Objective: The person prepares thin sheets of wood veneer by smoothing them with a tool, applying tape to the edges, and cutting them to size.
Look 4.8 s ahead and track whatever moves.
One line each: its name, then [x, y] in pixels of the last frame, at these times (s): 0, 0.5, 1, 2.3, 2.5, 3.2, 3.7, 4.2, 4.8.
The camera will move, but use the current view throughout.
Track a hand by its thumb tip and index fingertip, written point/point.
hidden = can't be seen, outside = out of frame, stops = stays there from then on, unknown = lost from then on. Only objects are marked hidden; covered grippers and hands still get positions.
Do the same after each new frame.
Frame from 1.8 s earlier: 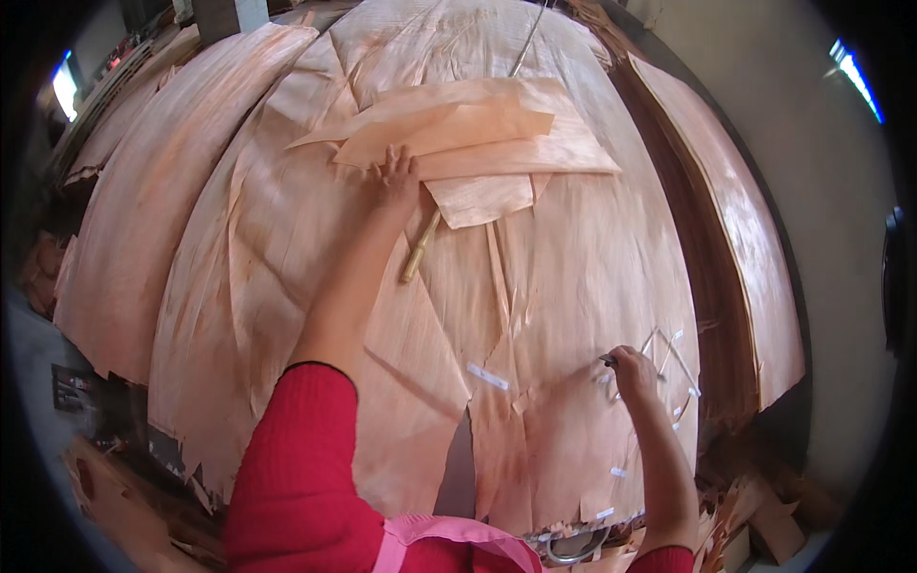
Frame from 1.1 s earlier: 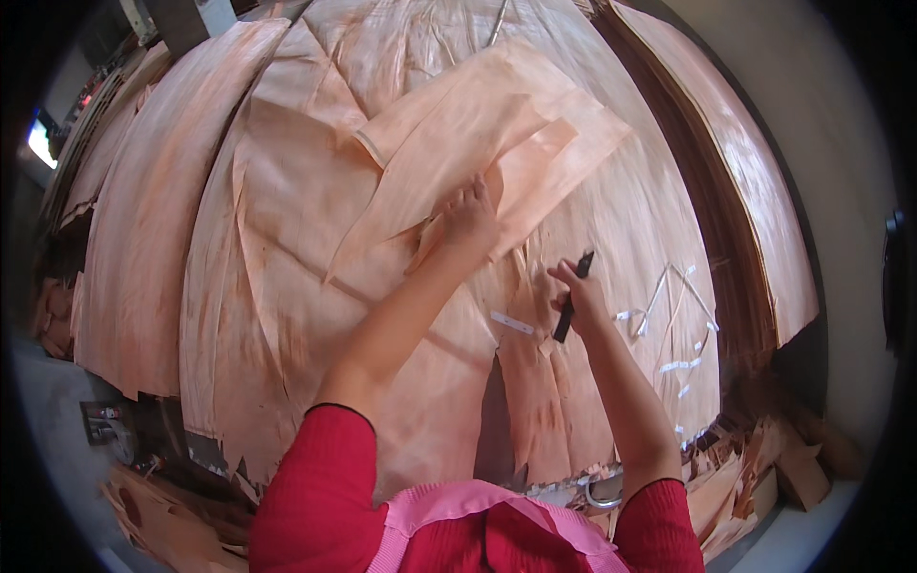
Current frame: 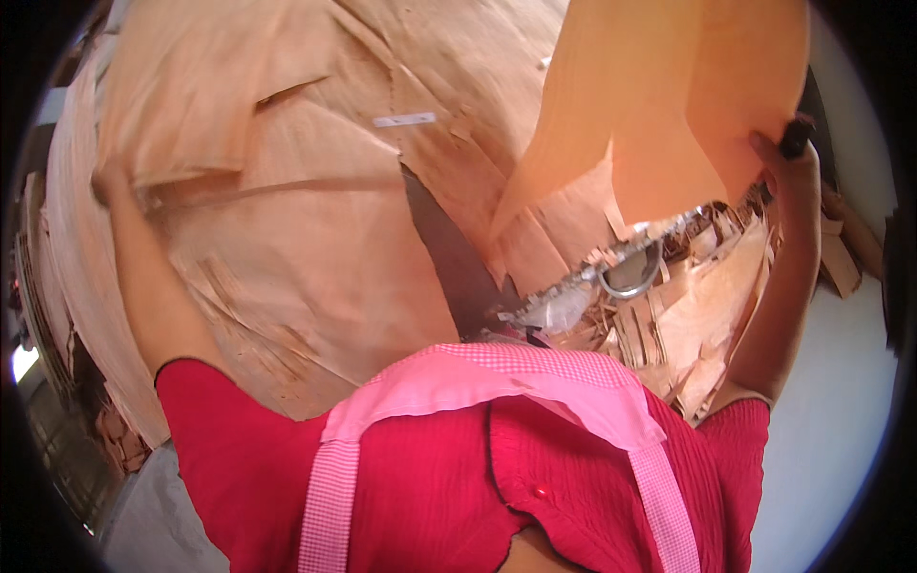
black utility knife: [795, 138] [801, 160] [671, 216] [643, 225] [645, 212] [616, 172] [616, 175] [658, 180] [525, 240]
orange veneer sheet: [666, 100] [679, 82] [534, 289] [508, 230] [503, 218] [488, 189] [488, 186] [497, 187] [470, 228]
folded pale veneer sheets: [193, 86] [175, 156] [159, 206] stops
left hand: [118, 152]/[117, 172] [160, 267]/[144, 273] [474, 245]/[476, 217] [377, 232]/[365, 214] [365, 220]/[355, 207] [360, 220]/[340, 204] [381, 226]/[347, 205] [405, 237]/[348, 203] [394, 238]/[339, 206]
right hand: [752, 133]/[760, 135] [758, 161]/[759, 138] [656, 198]/[624, 200] [622, 229]/[625, 220] [625, 210]/[614, 194] [604, 200]/[617, 198] [606, 196]/[616, 193] [643, 186]/[652, 180] [515, 223]/[516, 212]

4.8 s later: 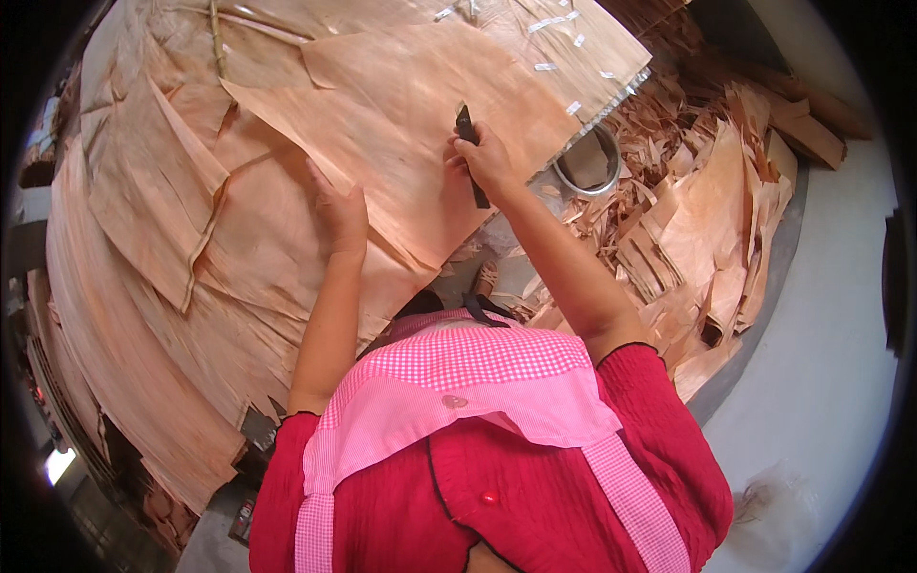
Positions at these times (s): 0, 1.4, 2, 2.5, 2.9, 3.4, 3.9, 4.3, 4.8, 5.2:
black utility knife: [471, 155] [482, 158] [411, 144] [335, 115] [353, 165] [395, 234] [469, 208] [346, 97] [347, 97] [414, 90]
orange veneer sheet: [415, 150] [422, 125] [431, 141] [439, 151] stops
left hand: [356, 183]/[303, 158] [369, 179]/[341, 156] [328, 108]/[336, 89] [336, 104]/[342, 81] [342, 108]/[357, 84] [395, 142]/[373, 120] [394, 144]/[363, 117] [380, 141]/[369, 128] [354, 117]/[343, 76] [388, 108]/[368, 75]
right hand: [456, 141]/[456, 134] [472, 140]/[470, 130] [399, 133]/[398, 119] [340, 120]/[349, 111] [365, 181]/[371, 156] [416, 248]/[406, 217] [477, 222]/[466, 189] [367, 94]/[347, 91] [358, 93]/[339, 95] [403, 106]/[404, 99]

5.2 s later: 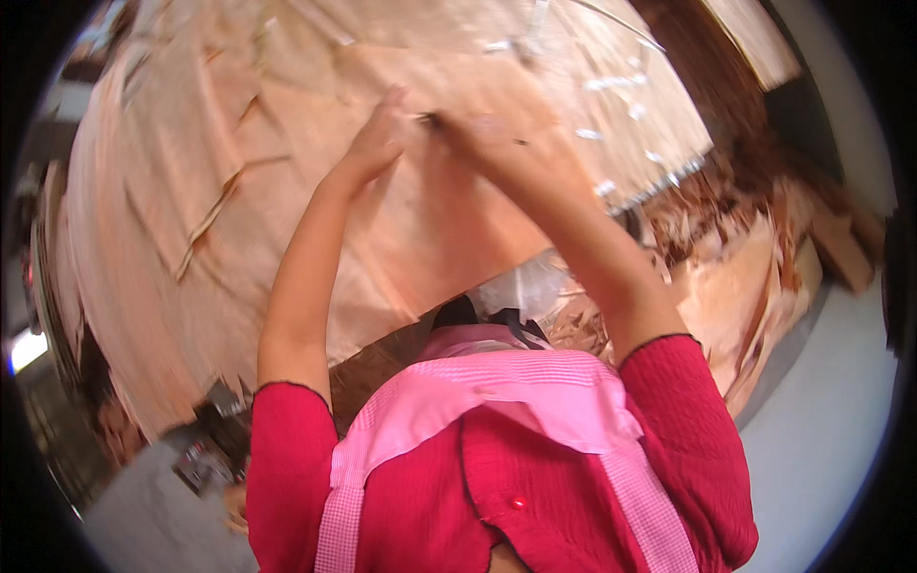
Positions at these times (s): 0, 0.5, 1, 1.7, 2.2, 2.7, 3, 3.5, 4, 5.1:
black utility knife: [441, 123] [563, 164] [585, 206] [486, 181] stops
curved veneer offcut: hidden [453, 89] [453, 89] [366, 55] [466, 0] hidden hidden hidden hidden hidden
long white tape strip: [595, 11] [595, 11] [595, 11] [595, 11] [595, 11] [595, 11] [595, 11] outside outside [308, 136]
right hand: [427, 136]/[431, 127] [570, 183]/[558, 162] [589, 221]/[590, 193] [487, 73]/[488, 65] [474, 91]/[481, 67] [733, 218]/[736, 203] [525, 27]/[521, 20] [511, 43]/[513, 37] [528, 64]/[528, 61] [364, 101]/[368, 102]

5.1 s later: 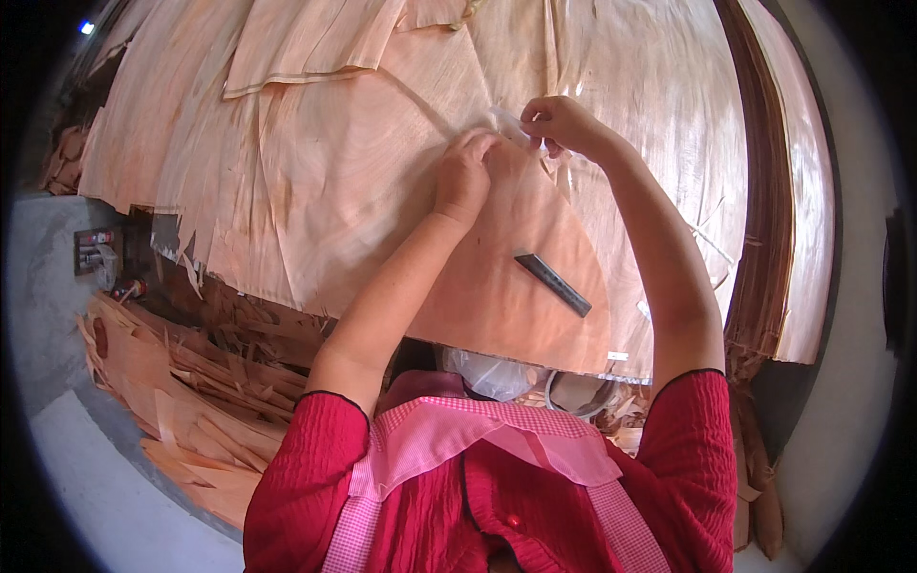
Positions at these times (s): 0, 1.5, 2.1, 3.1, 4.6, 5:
long white tape strip: [552, 158] [646, 216] [771, 476] [681, 277] [498, 361] [434, 350]
left hand: [480, 152]/[493, 142] [509, 151]/[514, 136] [556, 242]/[562, 219] [577, 260]/[589, 234] [407, 264]/[422, 245] [372, 250]/[386, 234]
right hand: [527, 128]/[527, 130] [533, 159]/[541, 159] [799, 489]/[804, 474] [595, 259]/[603, 255] [454, 291]/[456, 291] [387, 311]/[392, 313]

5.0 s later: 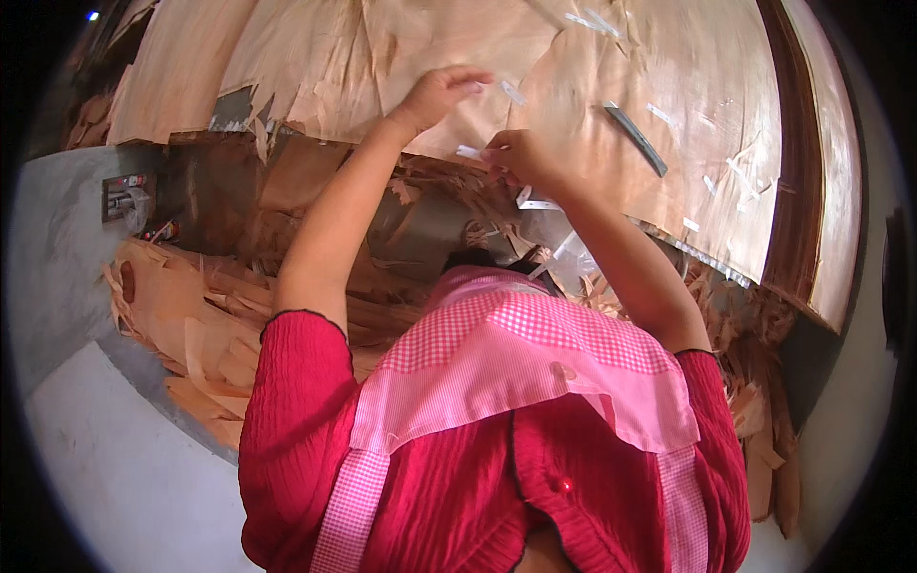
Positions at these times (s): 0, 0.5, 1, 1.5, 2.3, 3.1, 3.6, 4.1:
long white tape strip: [527, 198] [461, 141] [479, 149] [452, 145] [562, 173] [556, 171] [562, 172] [547, 162]
left hand: [476, 93]/[487, 84] [390, 119]/[385, 113] [459, 105]/[457, 78] [538, 131]/[521, 82] [574, 145]/[563, 95] [654, 184]/[670, 162] [651, 179]/[663, 165] [672, 197]/[682, 171]
right hand: [484, 155]/[487, 161] [506, 155]/[512, 163] [520, 159]/[511, 155] [517, 170]/[520, 175] [650, 210]/[652, 222] [652, 207]/[650, 213] [652, 209]/[650, 213] [666, 227]/[666, 230]

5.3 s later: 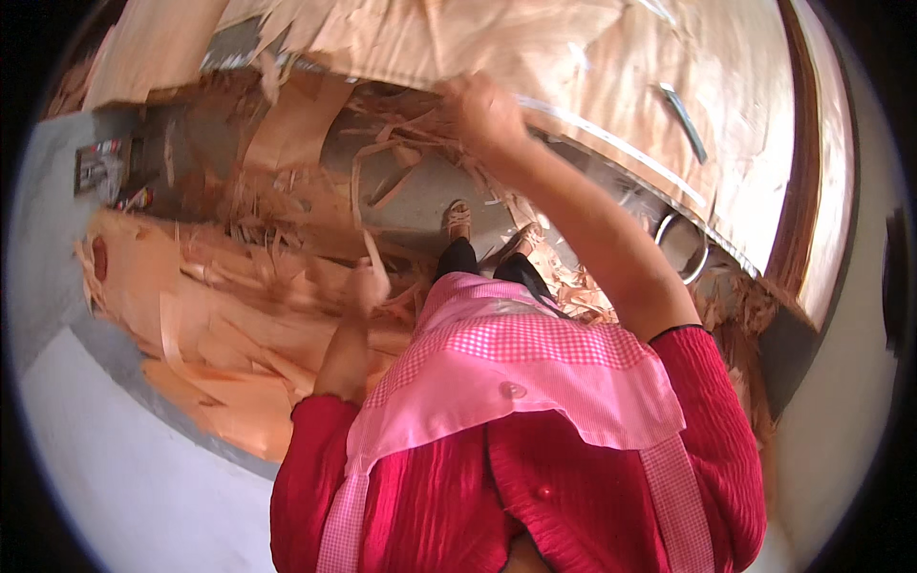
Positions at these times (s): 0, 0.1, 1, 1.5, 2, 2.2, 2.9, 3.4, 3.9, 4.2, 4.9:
white tape piece: hidden hidden [630, 207] [643, 232] [643, 232] [643, 232] [646, 234] [696, 296] [676, 272] [680, 267] [403, 257]
left hand: [373, 268]/[372, 265] [340, 251]/[337, 246] [523, 219]/[526, 210] [611, 247]/[610, 242] [657, 289]/[659, 282] [663, 293]/[666, 286] [641, 230]/[630, 225] [660, 267]/[670, 257] [659, 235]/[656, 242] [667, 256]/[660, 251] [420, 233]/[414, 228]
right hand: [444, 114]/[445, 100] [464, 185]/[457, 169] [604, 210]/[601, 211] [718, 269]/[722, 262] [742, 258]/[737, 256] [748, 260]/[742, 260] [672, 275]/[662, 271] [709, 305]/[702, 305] [664, 278]/[661, 277] [670, 280]/[678, 260] [643, 283]/[656, 245]

